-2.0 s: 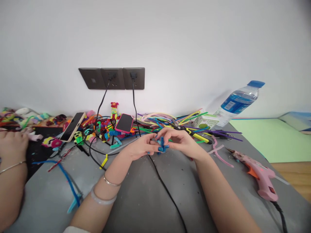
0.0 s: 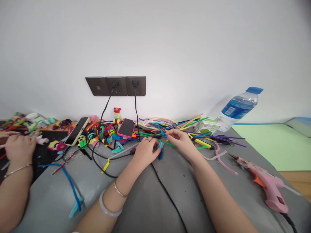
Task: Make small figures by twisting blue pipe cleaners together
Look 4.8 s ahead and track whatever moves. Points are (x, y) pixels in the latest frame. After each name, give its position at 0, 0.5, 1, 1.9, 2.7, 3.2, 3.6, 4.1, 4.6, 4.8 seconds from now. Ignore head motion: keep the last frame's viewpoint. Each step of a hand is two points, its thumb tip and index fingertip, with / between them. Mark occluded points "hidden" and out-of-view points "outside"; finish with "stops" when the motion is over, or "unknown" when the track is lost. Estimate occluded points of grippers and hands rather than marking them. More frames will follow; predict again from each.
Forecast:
left hand: (159, 148)/(159, 147) (157, 148)/(159, 143) (160, 142)/(156, 132) (159, 141)/(159, 138) (161, 140)/(160, 141) (159, 138)/(157, 140) (157, 138)/(155, 140) (158, 137)/(156, 140) (158, 137)/(155, 136) (157, 141)/(156, 136)
right hand: (165, 136)/(166, 136) (164, 137)/(166, 137) (162, 139)/(164, 140) (157, 140)/(160, 144) (161, 137)/(159, 136) (159, 140)/(154, 135) (159, 139)/(159, 137) (162, 135)/(160, 136) (163, 136)/(162, 138) (163, 135)/(164, 137)

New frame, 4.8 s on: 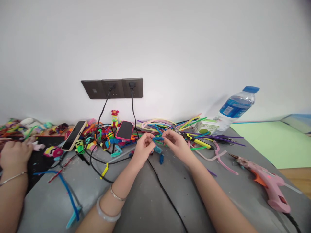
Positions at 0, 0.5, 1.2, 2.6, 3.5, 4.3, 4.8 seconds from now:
blue pipe cleaner figure: (158, 142) (161, 142) (164, 145) (162, 141) (158, 144) (157, 140) (155, 138)
left hand: (156, 144)/(155, 139) (161, 146)/(160, 144) (165, 153)/(159, 154) (164, 142)/(161, 159) (155, 149)/(156, 144) (157, 144)/(156, 134) (156, 141)/(155, 134)
right hand: (162, 138)/(163, 139) (163, 136)/(163, 136) (178, 127)/(180, 127) (161, 137)/(160, 137) (163, 141)/(164, 142) (160, 142)/(163, 143) (160, 141)/(159, 140)

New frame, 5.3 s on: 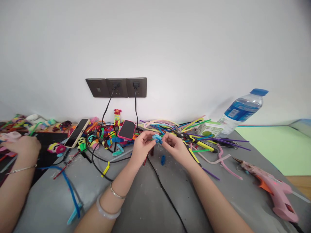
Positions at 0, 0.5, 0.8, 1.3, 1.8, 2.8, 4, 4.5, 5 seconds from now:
blue pipe cleaner figure: (158, 138) (158, 139) (156, 139) (156, 140) (155, 142) (161, 144) stops
left hand: (158, 141)/(156, 135) (158, 140)/(157, 134) (155, 137)/(150, 126) (155, 135)/(151, 128) (156, 138)/(153, 130) (161, 145)/(160, 142) (162, 142)/(161, 142) (165, 147)/(161, 149) (161, 146)/(164, 149)
right hand: (160, 142)/(163, 144) (158, 142)/(163, 145) (157, 143)/(160, 143) (161, 143)/(160, 144) (159, 145)/(159, 147) (168, 139)/(168, 140) (165, 139)/(165, 139) (165, 139)/(166, 138) (164, 140)/(168, 139)

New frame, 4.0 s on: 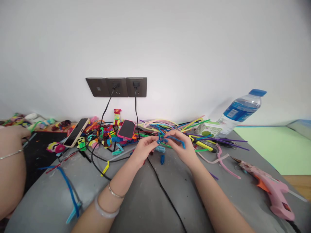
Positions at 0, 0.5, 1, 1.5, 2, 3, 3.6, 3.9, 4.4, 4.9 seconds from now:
left hand: (162, 141)/(161, 141) (164, 147)/(161, 149) (161, 146)/(164, 149) (161, 141)/(163, 142) (158, 136)/(155, 136) (162, 143)/(153, 138) (163, 144)/(162, 142) (160, 144)/(160, 144) (156, 140)/(157, 141) (158, 140)/(157, 144)
right hand: (165, 139)/(164, 139) (165, 139)/(166, 138) (164, 140)/(167, 139) (163, 138)/(168, 139) (160, 144)/(157, 146) (167, 140)/(167, 141) (164, 137)/(165, 136) (163, 137)/(164, 138) (163, 137)/(165, 137) (166, 136)/(167, 137)

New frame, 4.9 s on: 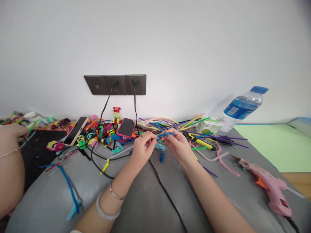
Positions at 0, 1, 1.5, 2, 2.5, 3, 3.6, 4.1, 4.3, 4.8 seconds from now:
left hand: (157, 139)/(157, 142) (162, 144)/(161, 142) (164, 145)/(162, 142) (159, 144)/(163, 144) (155, 138)/(159, 137) (162, 143)/(161, 144) (162, 138)/(158, 140) (157, 135)/(153, 137) (156, 135)/(152, 136) (159, 140)/(159, 138)
right hand: (165, 134)/(167, 135) (165, 135)/(165, 135) (166, 136)/(167, 135) (165, 139)/(166, 139) (164, 136)/(166, 137) (161, 138)/(163, 138) (162, 139)/(164, 140) (162, 140)/(160, 140) (162, 139)/(160, 140) (165, 136)/(164, 141)

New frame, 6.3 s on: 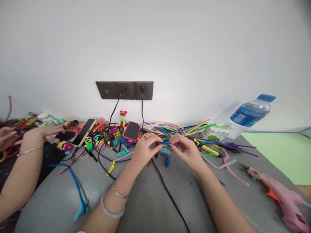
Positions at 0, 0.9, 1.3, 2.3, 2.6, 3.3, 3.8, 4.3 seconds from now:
left hand: (163, 144)/(163, 145) (161, 144)/(160, 148) (160, 143)/(159, 149) (163, 147)/(164, 147) (158, 146)/(164, 143) (161, 150)/(165, 149) stops
right hand: (170, 144)/(171, 146) (169, 144)/(172, 148) (168, 144)/(173, 148) (170, 145)/(170, 147) (172, 149)/(171, 150) (172, 152)/(172, 154) (171, 153)/(170, 154) (169, 151)/(170, 152)

